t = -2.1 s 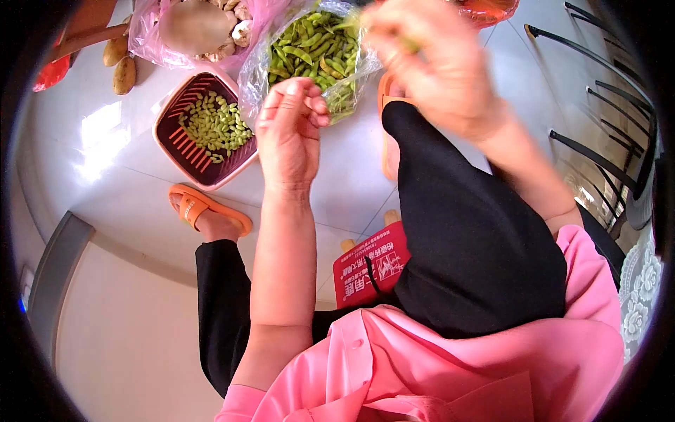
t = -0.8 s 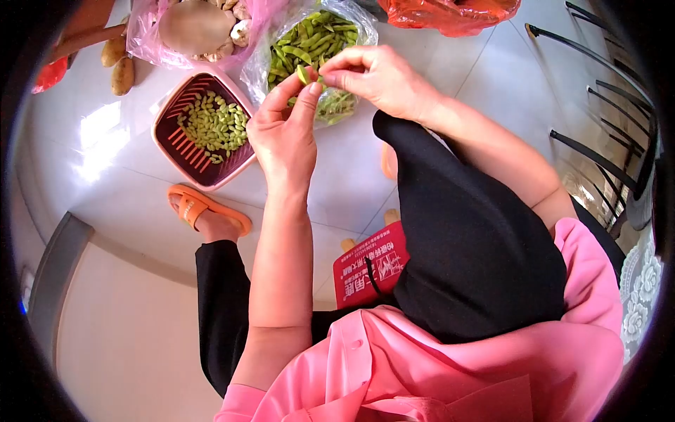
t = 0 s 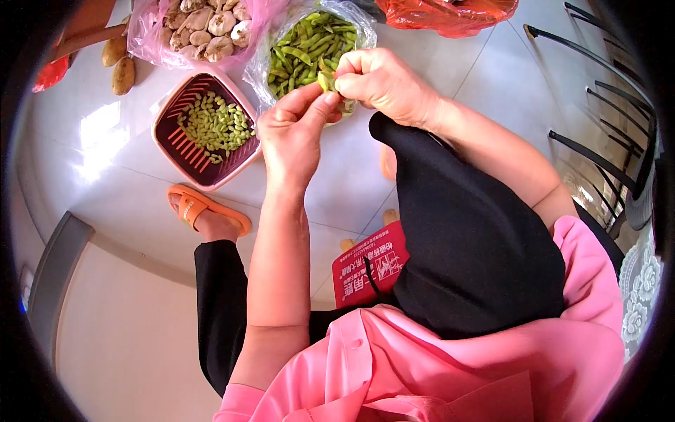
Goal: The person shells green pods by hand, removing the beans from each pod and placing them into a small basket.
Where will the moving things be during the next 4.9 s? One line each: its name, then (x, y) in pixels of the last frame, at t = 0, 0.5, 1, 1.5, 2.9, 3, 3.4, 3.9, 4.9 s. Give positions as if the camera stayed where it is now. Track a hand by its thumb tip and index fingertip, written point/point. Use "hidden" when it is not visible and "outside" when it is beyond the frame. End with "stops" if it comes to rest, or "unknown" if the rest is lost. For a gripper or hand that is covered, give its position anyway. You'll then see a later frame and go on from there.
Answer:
clear plastic bag of green pods: (310, 55) (310, 55) (310, 55) (310, 55) (310, 55) (309, 59) (317, 65) (333, 33) (300, 58)
green bean pod: (325, 79) (323, 76) (327, 87) (339, 86) hidden hidden hidden hidden hidden
left hand: (331, 95)/(332, 86) (319, 92)/(318, 83) (313, 90)/(322, 82) (323, 83)/(333, 83) (307, 81)/(309, 70) (347, 107)/(331, 85) (310, 119)/(309, 112) (316, 101)/(307, 95) (267, 87)/(243, 64)
right hand: (337, 87)/(344, 91) (327, 90)/(334, 96) (334, 92)/(332, 93) (346, 94)/(353, 82) (339, 87)/(336, 66) (350, 95)/(346, 74) (361, 114)/(361, 98) (372, 86)/(373, 78) (331, 76)/(316, 35)

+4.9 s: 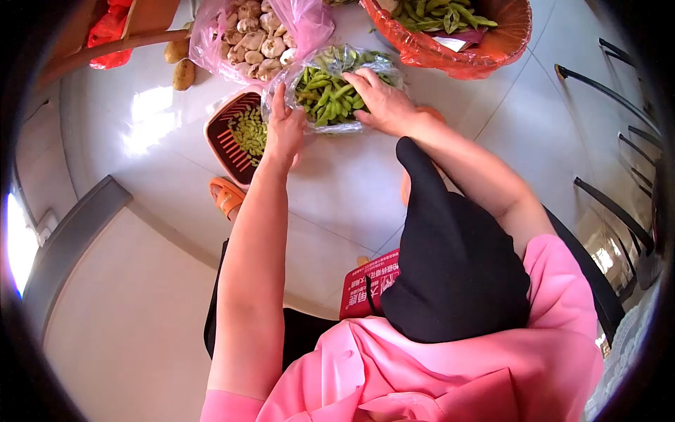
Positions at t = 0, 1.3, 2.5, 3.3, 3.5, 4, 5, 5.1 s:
green bean pod: hidden (354, 129) (342, 132) (331, 130) (333, 129) (345, 121) (359, 124) (354, 125)
left hand: (303, 113)/(286, 89) (364, 141)/(350, 124) (350, 145)/(354, 130) (329, 131)/(333, 127) (327, 129)/(330, 126) (343, 128)/(343, 111) (361, 136)/(370, 134) (353, 135)/(360, 131)
right hand: (358, 110)/(346, 73) (364, 129)/(363, 131) (346, 136)/(354, 138) (347, 137)/(347, 137) (349, 132)/(347, 138) (352, 134)/(358, 129) (359, 126)/(366, 131) (357, 126)/(366, 130)

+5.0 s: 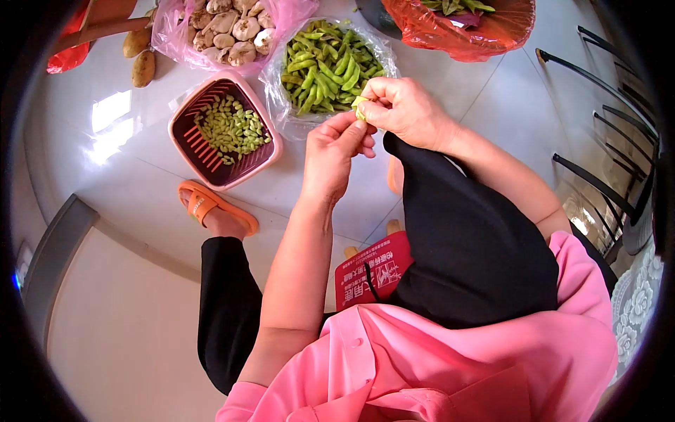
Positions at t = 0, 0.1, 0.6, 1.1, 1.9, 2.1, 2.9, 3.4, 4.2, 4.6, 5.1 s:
green bean pod: (360, 108) (355, 109) (507, 2) hidden hidden hidden hidden hidden hidden hidden hidden
small shelled green bean: hidden hidden (380, 126) (335, 140) (291, 157) hidden hidden hidden hidden hidden hidden
left hand: (363, 121)/(371, 118) (353, 120)/(360, 115) (252, 129)/(265, 111) (235, 162)/(245, 147) (268, 153)/(285, 151) (225, 157)/(240, 148) (351, 127)/(333, 107) (352, 120)/(339, 104) (336, 111)/(338, 106) (342, 111)/(340, 102) (330, 106)/(333, 105)
right hand: (361, 110)/(369, 115) (360, 109)/(369, 115) (492, 35)/(490, 8) (387, 135)/(383, 128) (340, 91)/(344, 84) (340, 81)/(344, 71) (348, 113)/(349, 117) (355, 115)/(357, 119) (354, 113)/(356, 111) (356, 105)/(351, 111) (355, 112)/(357, 120)

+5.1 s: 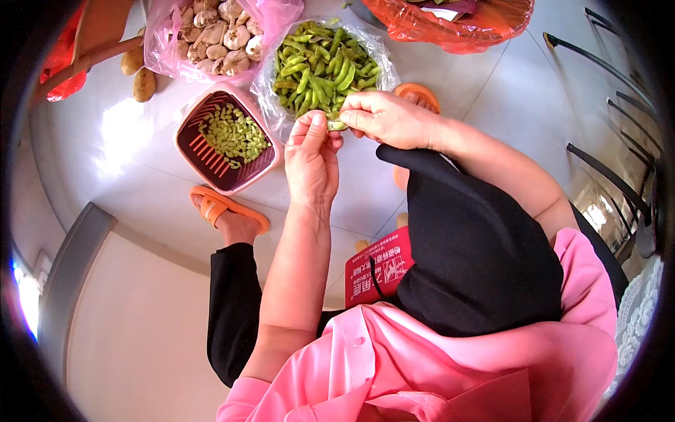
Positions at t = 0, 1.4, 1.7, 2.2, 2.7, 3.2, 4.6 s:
green bean pod: hidden hidden hidden (312, 101) (339, 112) (347, 119) (347, 119)
left hand: (317, 115)/(322, 113) (339, 128)/(351, 115) (338, 134)/(350, 119) (322, 100)/(302, 99) (341, 121)/(331, 111) (333, 110)/(335, 107) (340, 116)/(345, 114)
right hand: (343, 120)/(348, 126) (350, 129)/(361, 119) (349, 134)/(359, 126) (438, 1)/outside (356, 111)/(347, 99) (348, 114)/(349, 117) (358, 122)/(361, 114)

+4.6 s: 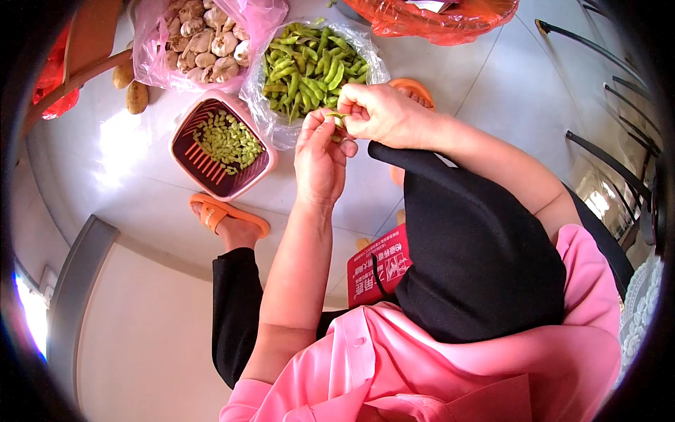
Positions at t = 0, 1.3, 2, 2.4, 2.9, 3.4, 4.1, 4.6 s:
green bean pod: hidden hidden (321, 95) (335, 114) (334, 101) (351, 111) (340, 99) (343, 103)
left hand: (329, 116)/(333, 114) (292, 93)/(280, 84) (310, 96)/(313, 93) (321, 100)/(321, 99) (334, 100)/(331, 99) (343, 107)/(341, 102) (336, 104)/(336, 96) (333, 99)/(328, 90)
right hand: (348, 121)/(350, 113) (362, 81)/(351, 68) (333, 111)/(333, 100) (337, 109)/(342, 109) (345, 109)/(353, 109) (355, 108)/(362, 115) (349, 107)/(350, 108) (350, 99)/(348, 103)

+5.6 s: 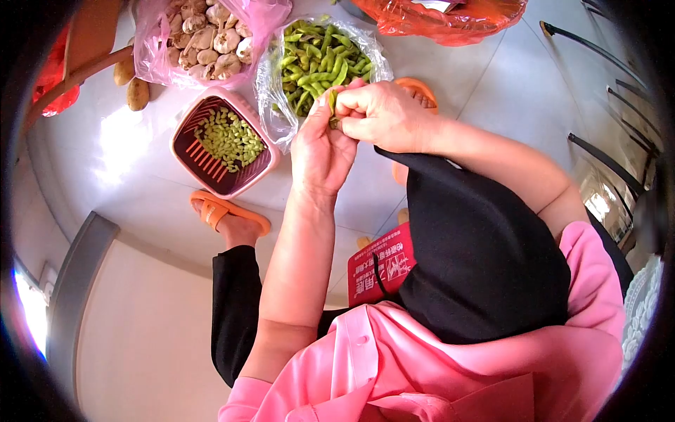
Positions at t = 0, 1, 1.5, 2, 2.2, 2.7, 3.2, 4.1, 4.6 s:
green bean pod: (333, 107) (344, 109) (353, 103) (424, 11) hidden hidden hidden hidden hidden
green bean pod: hidden hidden hidden hidden hidden hidden (317, 106) (330, 108) (337, 117)
left hand: (321, 98)/(343, 86) (326, 103)/(338, 98) (330, 98)/(338, 95) (287, 144)/(293, 136) (220, 165)/(225, 153) (281, 132)/(280, 115) (317, 109)/(313, 92) (333, 117)/(328, 114) (327, 110)/(336, 105)
right hand: (347, 122)/(352, 119) (352, 123)/(363, 111) (349, 113)/(356, 106) (419, 28)/outside outside (315, 84)/(317, 74) (324, 100)/(313, 101) (331, 108)/(336, 108) (337, 99)/(338, 104)

